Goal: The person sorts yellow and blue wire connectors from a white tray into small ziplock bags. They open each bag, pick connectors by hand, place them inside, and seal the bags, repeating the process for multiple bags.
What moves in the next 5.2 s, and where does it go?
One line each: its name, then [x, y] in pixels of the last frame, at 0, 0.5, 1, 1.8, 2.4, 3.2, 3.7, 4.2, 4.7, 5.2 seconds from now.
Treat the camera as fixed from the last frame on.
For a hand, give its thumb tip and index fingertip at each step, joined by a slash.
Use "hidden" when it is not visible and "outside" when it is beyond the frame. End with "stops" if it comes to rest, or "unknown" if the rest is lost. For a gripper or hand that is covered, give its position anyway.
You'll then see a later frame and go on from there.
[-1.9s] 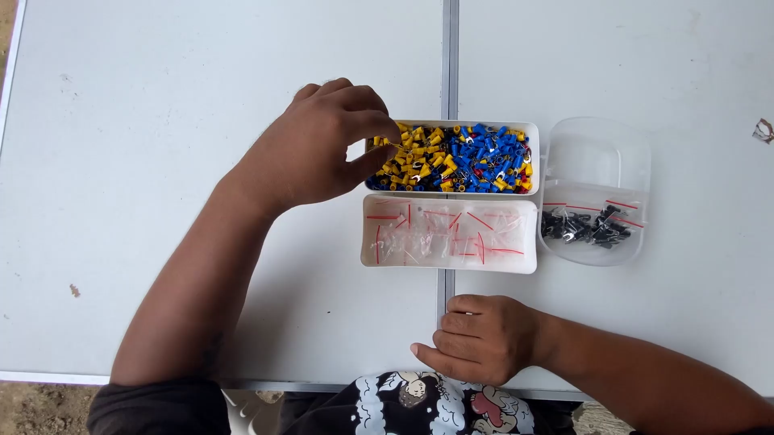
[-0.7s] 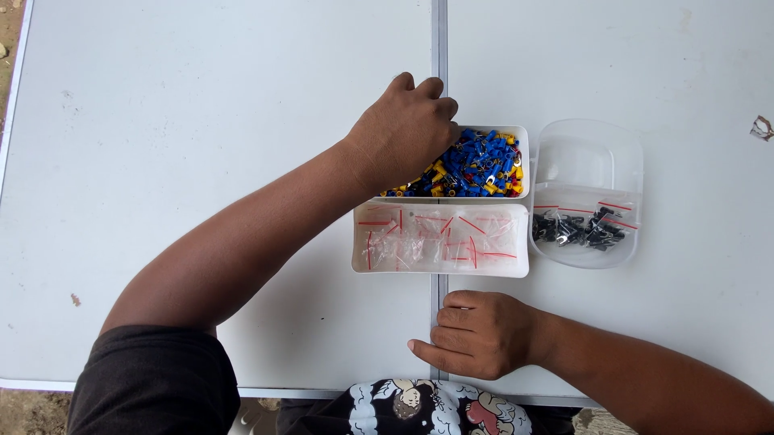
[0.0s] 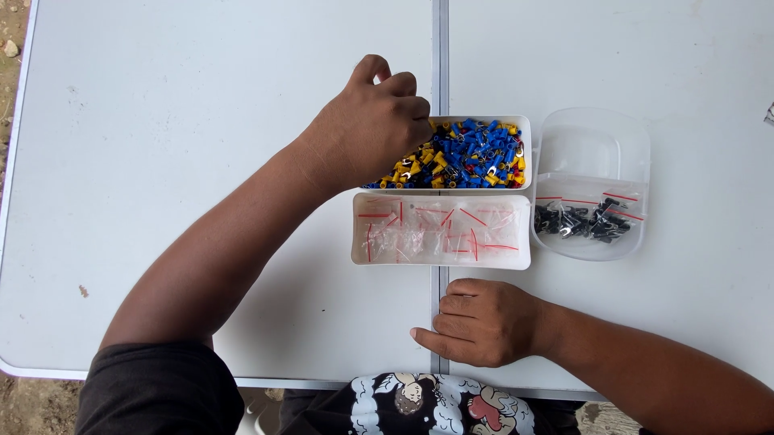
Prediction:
small clear ziplock bag with red seal: hidden hidden hidden [430, 232] [445, 239] [460, 229] [463, 233] [468, 238] [473, 232] [494, 229]
left hand: [379, 120]/[396, 140] [394, 222]/[383, 210] [393, 230]/[429, 231] [428, 216]/[435, 211] [433, 247]/[450, 232] [450, 231]/[466, 186] [445, 245]/[460, 156] [459, 246]/[455, 234] [454, 227]/[466, 205] [451, 230]/[443, 205]
right hand: [427, 327]/[415, 331] [426, 333]/[412, 336] [428, 331]/[412, 333] [458, 276]/[468, 256] [471, 255]/[495, 225] [491, 257]/[491, 226] [461, 275]/[475, 230] [470, 263]/[483, 239] [488, 236]/[492, 226] [524, 225]/[554, 212]

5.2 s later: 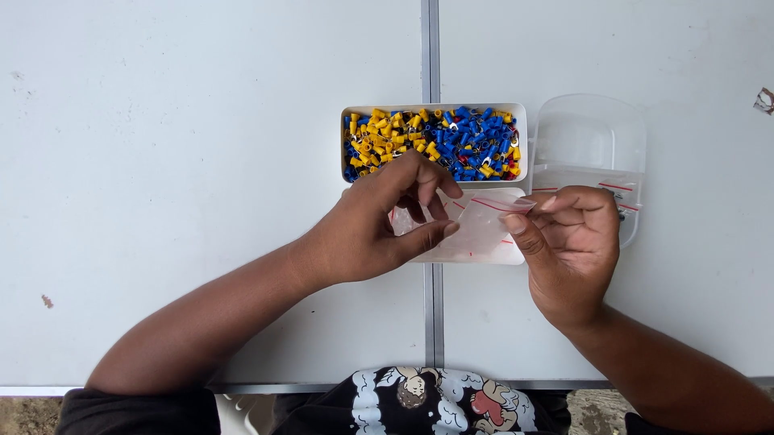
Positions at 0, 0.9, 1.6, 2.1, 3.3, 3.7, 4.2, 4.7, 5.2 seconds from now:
small clear ziplock bag with red seal: [490, 224] [484, 238] [481, 256] [467, 246] [483, 197] [484, 199] [483, 202] [482, 197] [467, 223]
left hand: [448, 228]/[440, 201] [464, 244]/[463, 236] [472, 288]/[484, 234] [462, 267]/[473, 235] [448, 209]/[447, 207] [441, 200]/[439, 204] [439, 201]/[433, 203] [439, 197]/[432, 190] [465, 222]/[465, 191]
right hand: [521, 219]/[552, 205] [507, 234]/[514, 217] [494, 248]/[514, 239] [474, 244]/[466, 239] [516, 209]/[520, 197] [502, 231]/[508, 197] [512, 218]/[499, 212] [510, 221]/[504, 201] [468, 276]/[468, 221]

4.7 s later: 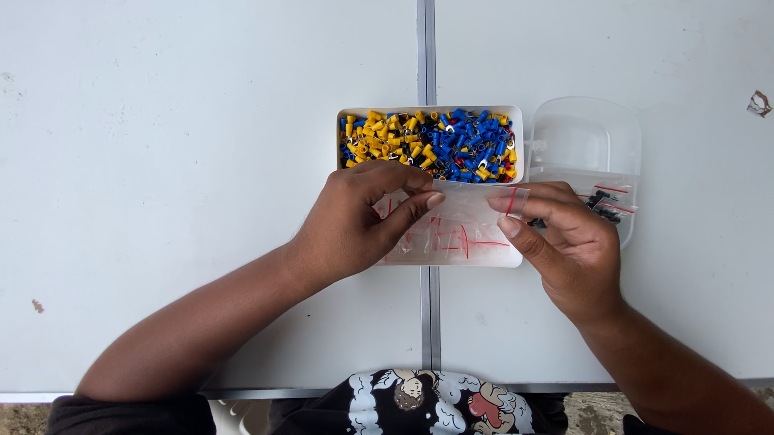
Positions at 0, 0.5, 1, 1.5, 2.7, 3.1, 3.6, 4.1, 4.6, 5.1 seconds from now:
small clear ziplock bag with red seal: [479, 201] [463, 226] [461, 226] [452, 240] [455, 255] [448, 253] [478, 236] [488, 209] [455, 185] [441, 187]
left hand: [435, 201]/[428, 194] [462, 226]/[462, 195] [460, 227]/[470, 199] [448, 247]/[470, 216] [458, 262]/[467, 229] [446, 247]/[459, 226] [467, 237]/[477, 216] [463, 220]/[483, 220] [461, 237]/[441, 229] [436, 227]/[428, 229]
right hand: [507, 224]/[501, 204] [465, 279]/[465, 225] [457, 258]/[460, 224] [452, 262]/[463, 235] [459, 246]/[466, 257] [456, 244]/[439, 240] [483, 231]/[485, 240] [501, 239]/[477, 215] [481, 263]/[466, 206] [456, 231]/[462, 223]

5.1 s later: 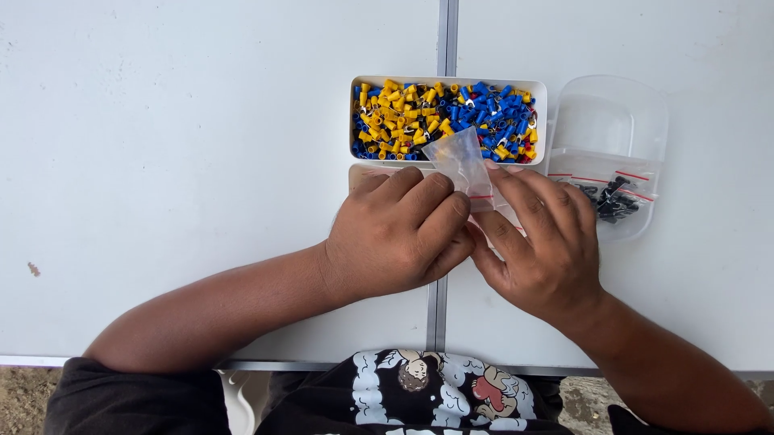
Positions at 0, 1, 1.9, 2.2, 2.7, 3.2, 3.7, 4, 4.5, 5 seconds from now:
small clear ziplock bag with red seal: [462, 167] [443, 227] hidden hidden [466, 234] [435, 182] [378, 103] [391, 118] [379, 101] [376, 99]
left hand: [456, 208]/[447, 210] [466, 259]/[480, 215] [453, 209]/[448, 224] [455, 211]/[449, 224] [472, 231]/[464, 217] [429, 197]/[463, 132] [384, 126]/[379, 30] [391, 135]/[398, 92] [382, 116]/[376, 30] [382, 106]/[362, 8]
right hand: [473, 215]/[480, 207] [473, 225]/[471, 228] [460, 228]/[469, 227] [464, 230]/[468, 226] [480, 225]/[472, 224] [513, 224]/[505, 220] [499, 211]/[480, 218] [497, 213]/[477, 214] [486, 213]/[473, 215] [484, 214]/[473, 219]

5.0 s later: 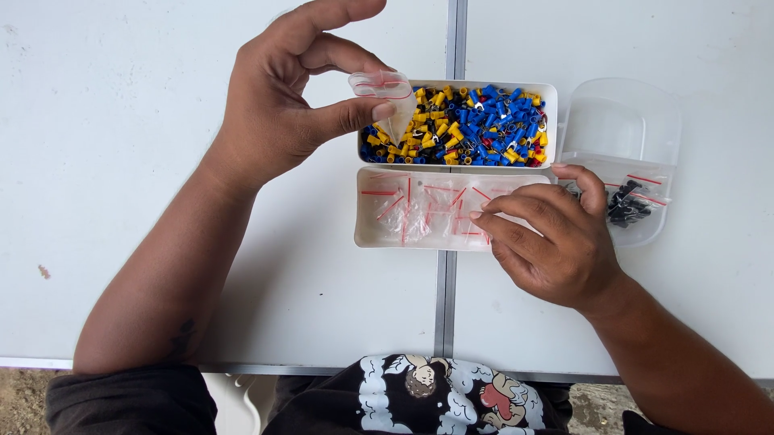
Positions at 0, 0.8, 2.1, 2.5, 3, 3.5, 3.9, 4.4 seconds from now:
small clear ziplock bag with red seal: [386, 103] [394, 116] [422, 159] [427, 153] [448, 114] [445, 107] [457, 119] [457, 119]
left hand: [392, 110]/[372, 11] [405, 128]/[392, 16] [438, 181]/[455, 93] [445, 181]/[455, 86] [414, 107]/[419, 107] [401, 92]/[406, 97] [407, 108]/[407, 107] [406, 108]/[403, 109]
right hand: [493, 218]/[482, 223] [488, 147]/[486, 120] [471, 172]/[450, 147] [481, 168]/[466, 153] [514, 121]/[495, 142] [520, 111]/[501, 141] [539, 120]/[533, 111] [538, 127]/[526, 110]

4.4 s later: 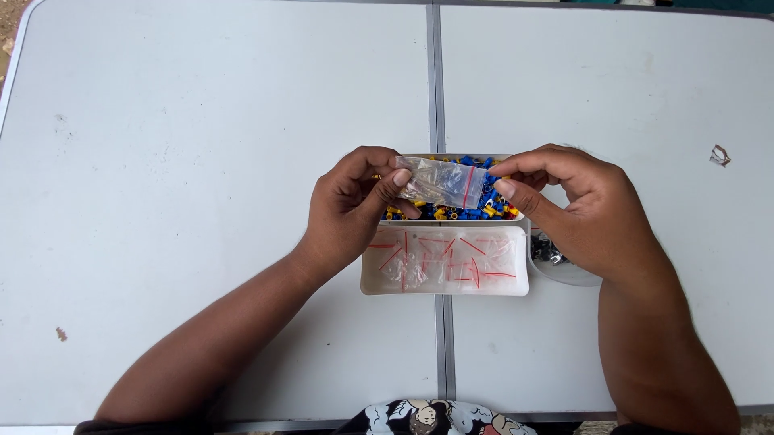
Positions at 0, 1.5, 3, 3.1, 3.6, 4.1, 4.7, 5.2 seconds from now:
small clear ziplock bag with red seal: [443, 182] [451, 192] [436, 202] [435, 204] [438, 206] [414, 183] [413, 181] [404, 180]
yellow wire connector: hidden hidden [467, 191] [456, 198] [439, 209] [427, 197] [413, 183] [406, 182]
left hand: [403, 175]/[400, 176] [412, 184]/[414, 181] [444, 225]/[442, 181] [449, 230]/[446, 186] [444, 228]/[446, 190] [417, 200]/[423, 166] [413, 200]/[420, 154] [407, 198]/[416, 160]
right hand: [504, 186]/[494, 174] [487, 190]/[485, 184] [472, 193]/[481, 184] [459, 199]/[466, 197] [467, 194]/[455, 210] [520, 166]/[517, 174] [463, 205]/[457, 201] [455, 207]/[452, 203]

